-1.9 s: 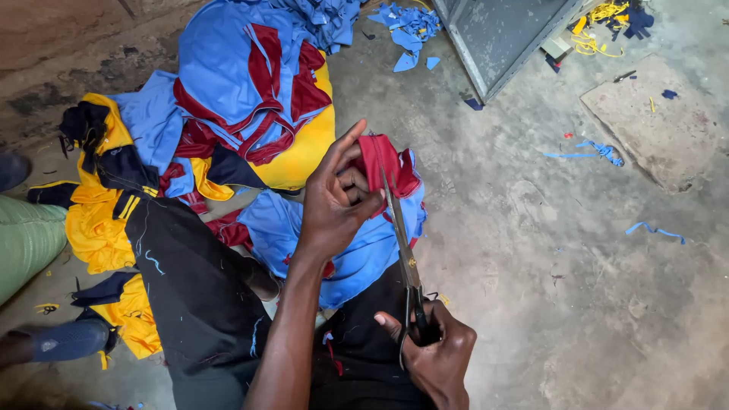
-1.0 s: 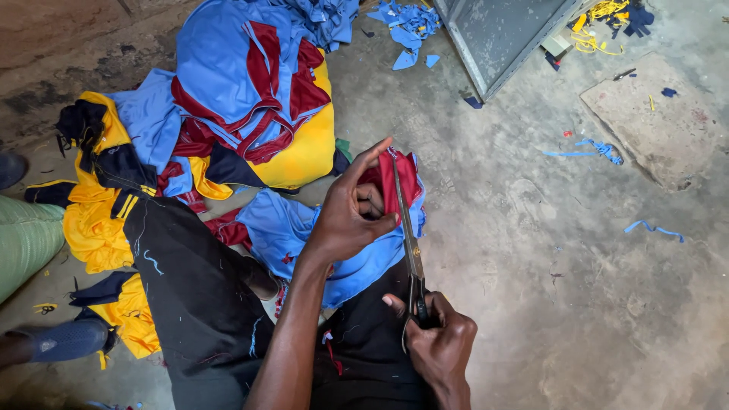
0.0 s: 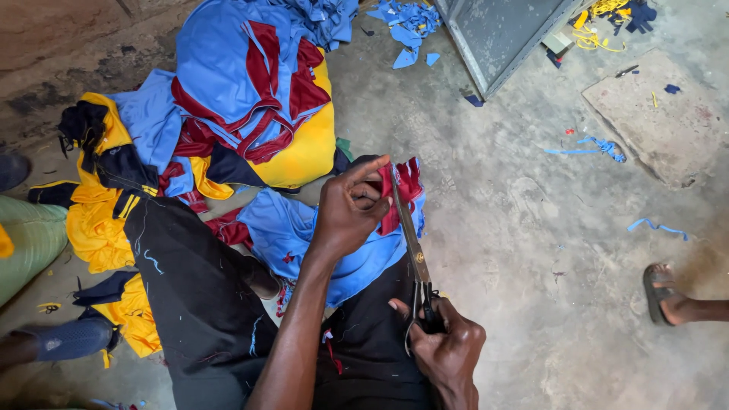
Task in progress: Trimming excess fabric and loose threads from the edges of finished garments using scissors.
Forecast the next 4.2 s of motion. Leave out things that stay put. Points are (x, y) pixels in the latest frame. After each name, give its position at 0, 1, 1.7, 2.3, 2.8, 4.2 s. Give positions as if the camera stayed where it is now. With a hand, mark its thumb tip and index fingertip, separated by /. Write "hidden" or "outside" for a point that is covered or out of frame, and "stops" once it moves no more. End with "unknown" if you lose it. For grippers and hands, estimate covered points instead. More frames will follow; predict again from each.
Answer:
large black-handled scissors: (418, 260) (416, 257) (427, 264) (448, 263) (393, 287) (406, 264)
light blue jersey with maroon trim: (367, 251) (363, 251) (363, 248) (366, 244) (356, 239) (361, 243)
left hand: (390, 200)/(386, 155) (386, 202)/(385, 159) (384, 202)/(391, 165) (379, 188)/(387, 171) (366, 172)/(364, 172) (376, 181)/(379, 170)
right hand: (396, 306)/(430, 326) (398, 299)/(430, 325) (404, 300)/(416, 329) (469, 297)/(411, 306) (401, 356)/(406, 368) (390, 300)/(419, 326)

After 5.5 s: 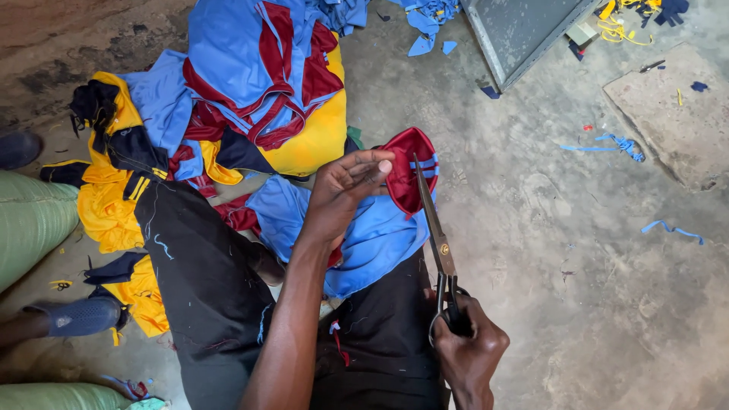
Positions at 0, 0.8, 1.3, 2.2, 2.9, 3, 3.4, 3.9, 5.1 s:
large black-handled scissors: (442, 251) (455, 267) (428, 256) (426, 254) (434, 254) (467, 266) (467, 259) (478, 312) (518, 232)
light blue jersey with maroon trim: (371, 233) (372, 230) (369, 231) (368, 231) (371, 228) (373, 229) (379, 229) (391, 227) (354, 237)
left hand: (387, 169)/(394, 157) (379, 170)/(379, 161) (375, 167)/(376, 163) (378, 173)/(382, 168) (362, 159)/(359, 152) (372, 171)/(363, 152) (373, 194)/(380, 147) (466, 287)/(523, 276) (300, 151)/(295, 153)
right hand: (442, 309)/(445, 300) (440, 311)/(431, 326) (437, 323)/(448, 307) (436, 317)/(444, 299) (421, 303)/(433, 307) (437, 300)/(441, 329) (448, 289)/(440, 309) (477, 283)/(466, 291) (481, 272)/(483, 268)

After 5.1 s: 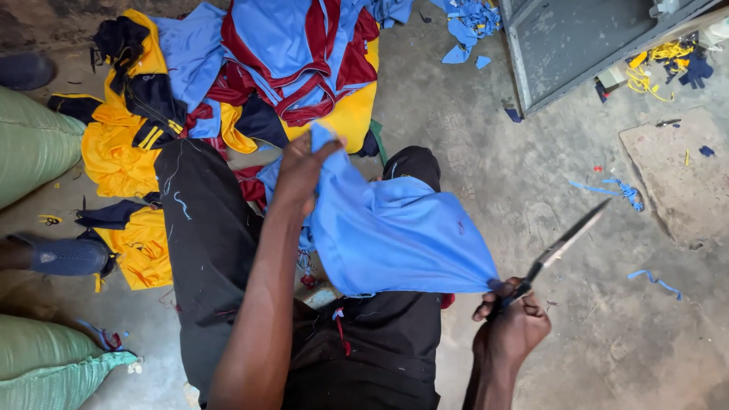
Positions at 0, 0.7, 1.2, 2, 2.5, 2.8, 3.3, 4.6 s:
large black-handled scissors: (544, 260) (449, 252) (442, 265) (438, 268) (437, 288) (437, 286) (445, 285) (440, 288)
light blue jersey with maroon trim: (382, 233) (419, 190) (407, 189) (418, 189) (418, 199) (421, 189) (426, 194) (430, 197)
left hand: (344, 138)/(338, 138) (425, 212)/(398, 226) (374, 138)/(360, 169) (410, 182)/(412, 163) (416, 193)/(432, 178) (424, 203)/(429, 175) (429, 216)/(432, 175) (430, 223)/(431, 175)
right hand: (499, 292)/(503, 288) (432, 281)/(444, 307) (425, 296)/(439, 320) (412, 310)/(438, 338) (413, 339)/(438, 353) (403, 346)/(437, 353) (415, 339)/(450, 350) (419, 336)/(452, 362)

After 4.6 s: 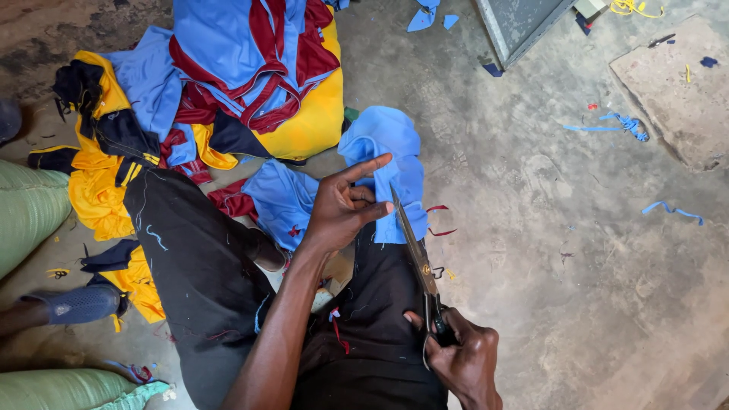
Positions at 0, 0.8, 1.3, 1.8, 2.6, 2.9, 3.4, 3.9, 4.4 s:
left hand: (393, 207)/(387, 157) (399, 218)/(390, 150) (399, 208)/(395, 157) (401, 209)/(385, 152) (388, 199)/(377, 150) (390, 206)/(381, 152) (384, 198)/(379, 159) (401, 219)/(389, 154) (386, 190)/(383, 158)
right hand: (410, 321)/(447, 342) (400, 320)/(443, 333) (409, 319)/(453, 339) (422, 321)/(453, 343) (400, 317)/(445, 331) (397, 316)/(437, 329) (404, 321)/(443, 335) stops

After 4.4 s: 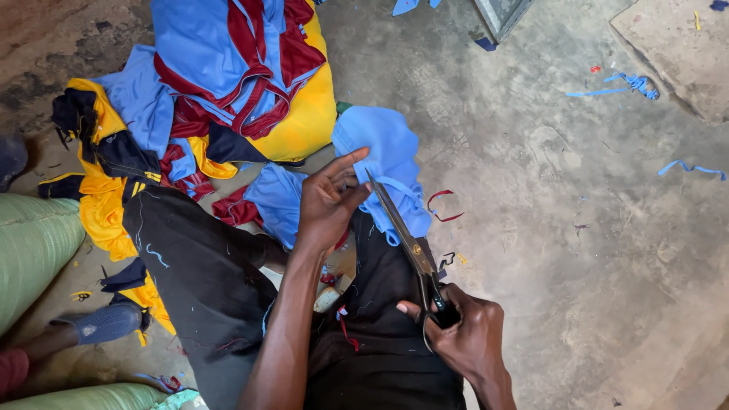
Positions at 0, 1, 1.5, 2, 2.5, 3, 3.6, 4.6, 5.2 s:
right hand: (405, 306)/(451, 322) (407, 303)/(448, 320) (408, 303)/(442, 315) (404, 299)/(442, 313) (402, 297)/(444, 309) (403, 297)/(440, 305) (409, 294)/(444, 308) (409, 288)/(450, 292) (413, 294)/(445, 306)

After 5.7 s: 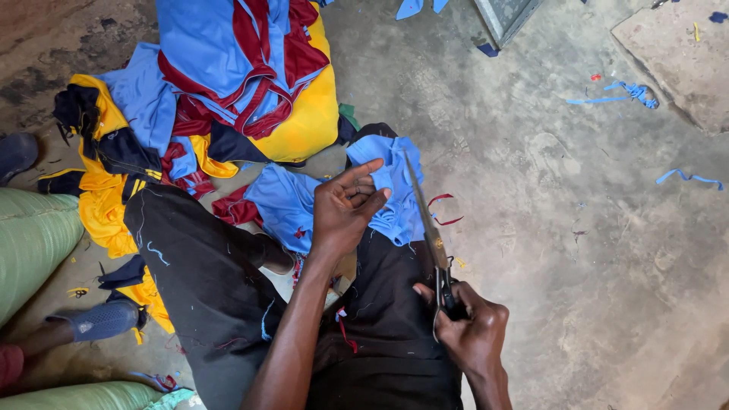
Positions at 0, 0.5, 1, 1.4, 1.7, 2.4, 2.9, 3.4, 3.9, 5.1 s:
large black-handled scissors: (436, 245) (510, 191) (654, 228) (629, 182) (447, 235) (447, 218) (441, 194) (451, 197) (498, 165) (451, 254)
light blue jersey with maroon trim: (390, 191) (412, 190) (439, 229) (426, 209) (443, 206) (409, 208) (409, 208) (400, 196) (416, 203) (361, 220)
left hand: (386, 195)/(379, 163) (440, 221)/(449, 185) (354, 183)/(357, 168) (360, 128)/(341, 126) (360, 198)/(353, 186) (400, 188)/(393, 189) (456, 198)/(457, 198) (453, 193)/(451, 195) (469, 184)/(463, 179) (275, 230)/(272, 258)
right hand: (421, 291)/(458, 317) (451, 242)/(469, 243) (535, 268)/(557, 281) (561, 225)/(574, 236) (437, 278)/(447, 284) (448, 251)/(451, 252) (435, 237)/(441, 240) (421, 222)/(427, 227) (460, 189)/(472, 189) (411, 315)/(435, 322)

